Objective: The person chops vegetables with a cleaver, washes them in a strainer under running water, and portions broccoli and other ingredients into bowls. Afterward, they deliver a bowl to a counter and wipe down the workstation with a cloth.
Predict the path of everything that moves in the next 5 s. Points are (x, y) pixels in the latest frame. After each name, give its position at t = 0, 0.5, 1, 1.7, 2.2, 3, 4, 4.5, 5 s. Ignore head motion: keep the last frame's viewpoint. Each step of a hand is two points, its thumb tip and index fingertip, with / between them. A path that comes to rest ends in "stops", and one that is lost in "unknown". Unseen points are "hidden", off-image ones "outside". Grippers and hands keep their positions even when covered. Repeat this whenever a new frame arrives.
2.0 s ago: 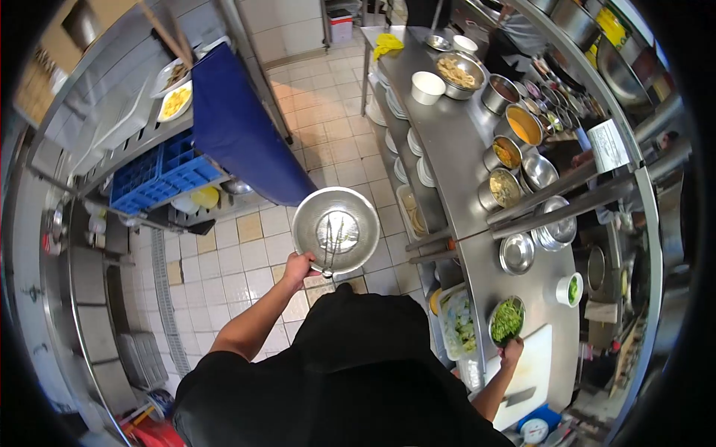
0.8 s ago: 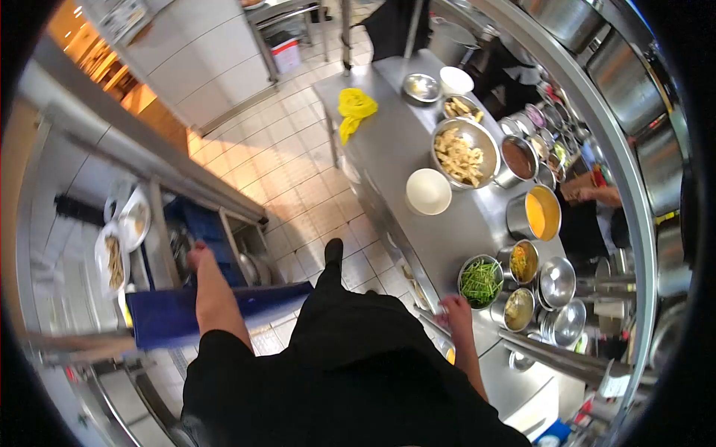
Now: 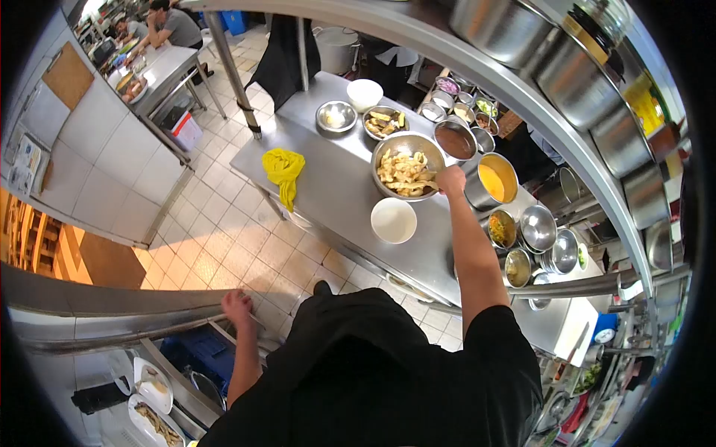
steel colander: (407, 165) (421, 185) (407, 186) (407, 172) (446, 190) (455, 175) (403, 153) (411, 162) (411, 162)
white paper bowl: (393, 220) (393, 220) (393, 220) (422, 224) (428, 230) (446, 220) stops
batch of pale fried food strips: (404, 172) (415, 191) (404, 190) (402, 173) (447, 201) (436, 210) (435, 224) stops
left hand: (235, 294)/(233, 291) (387, 197)/(384, 197) (368, 185)/(364, 184) (380, 158)/(382, 159) (427, 176)/(425, 172) (435, 177)/(433, 176) (375, 142)/(370, 152) (393, 224)/(391, 216) (433, 213)/(437, 199)
right hand: (440, 177)/(444, 179) (451, 201)/(453, 200) (425, 212)/(428, 212) (422, 248)/(428, 240) (431, 248)/(441, 237) (415, 233)/(429, 214) (465, 224)/(470, 217) (468, 224)/(469, 222) (470, 212)/(476, 210)

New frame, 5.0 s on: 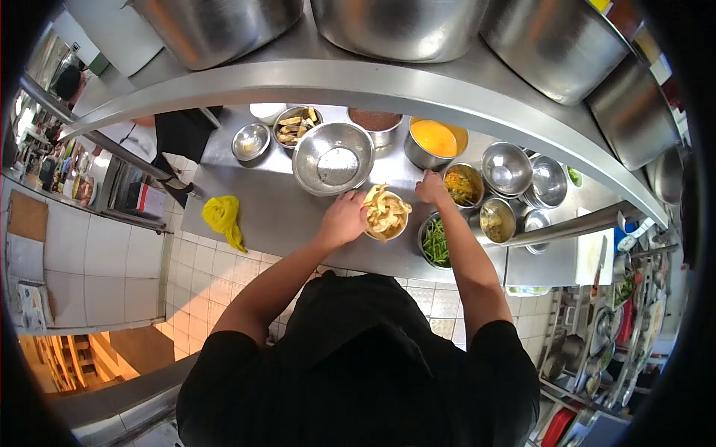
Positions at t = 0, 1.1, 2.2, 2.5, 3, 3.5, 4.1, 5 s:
white paper bowl: (385, 216) (384, 215) (397, 220) (398, 220) (375, 230) (282, 262) (162, 258) (99, 174)
batch of pale fried food strips: (385, 212) (382, 213) (396, 220) (396, 219) (373, 230) (286, 261) (168, 258) (101, 175)
left hand: (366, 210)/(365, 192) (360, 224)/(358, 212) (381, 224)/(376, 225) (381, 223)/(376, 224) (352, 235)/(350, 240) (264, 273)/(267, 275) (161, 271)/(164, 274) (98, 186)/(98, 188)
right hand: (418, 183)/(426, 176) (387, 231)/(394, 223) (403, 199)/(403, 198) (404, 200)/(404, 196) (389, 209)/(390, 204) (291, 240)/(293, 237) (166, 234)/(168, 238) (104, 147)/(107, 152)

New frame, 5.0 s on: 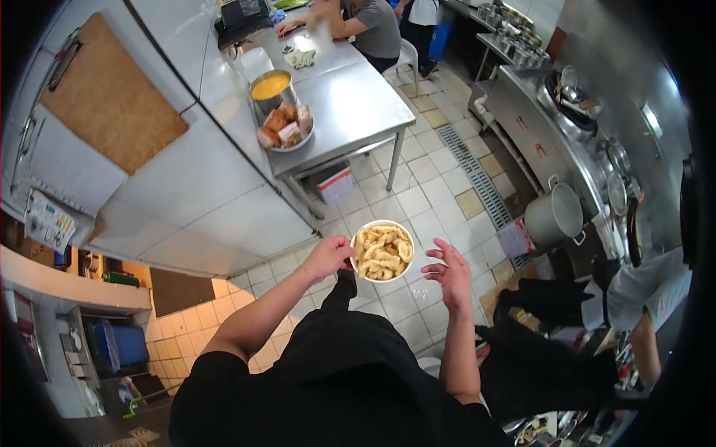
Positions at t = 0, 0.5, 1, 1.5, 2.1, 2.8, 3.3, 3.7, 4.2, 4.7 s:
white paper bowl: (383, 251) (342, 80) (323, 55) (323, 51) hidden hidden hidden hidden hidden hidden
batch of pale fried food strips: (383, 251) (342, 79) (323, 53) (323, 49) hidden hidden hidden hidden hidden hidden
small steel bowl: (513, 415) (513, 415) (513, 415) (513, 415) (513, 415) (513, 415) (517, 411) outside outside hidden
left hand: (353, 250)/(351, 253) (327, 89)/(330, 92) (316, 62)/(316, 64) (340, 68)/(340, 70) (444, 297)/(438, 300) (485, 436)/(479, 431) (505, 414)/(501, 408) outside outside outside
right hand: (449, 248)/(436, 243) (449, 290)/(447, 297) (482, 238)/(478, 241) (482, 352)/(467, 388) outside outside outside outside outside outside

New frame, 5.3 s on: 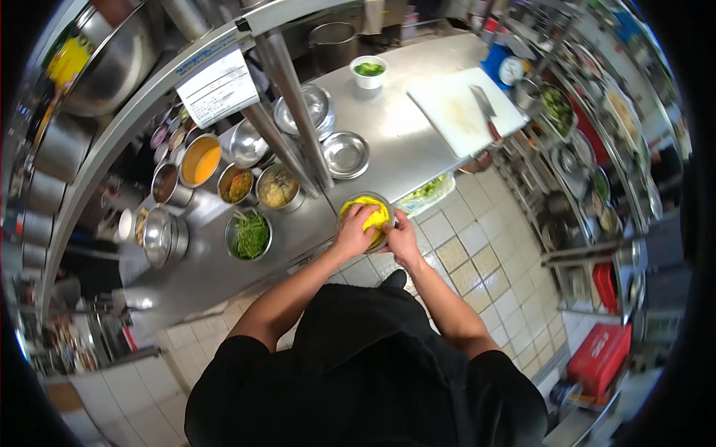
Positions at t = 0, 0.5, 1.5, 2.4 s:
small steel bowl: (366, 220) (357, 210) (293, 113) (293, 113)
yellow cloth: (368, 215) (362, 205) (280, 257) (180, 298)
left hand: (370, 228)/(375, 209) (369, 213)/(361, 196) (289, 267)/(283, 250) (185, 299)/(177, 293)
right hand: (384, 225)/(384, 210) (376, 205)/(368, 191) (369, 169)/(386, 163) (258, 255)/(266, 245)

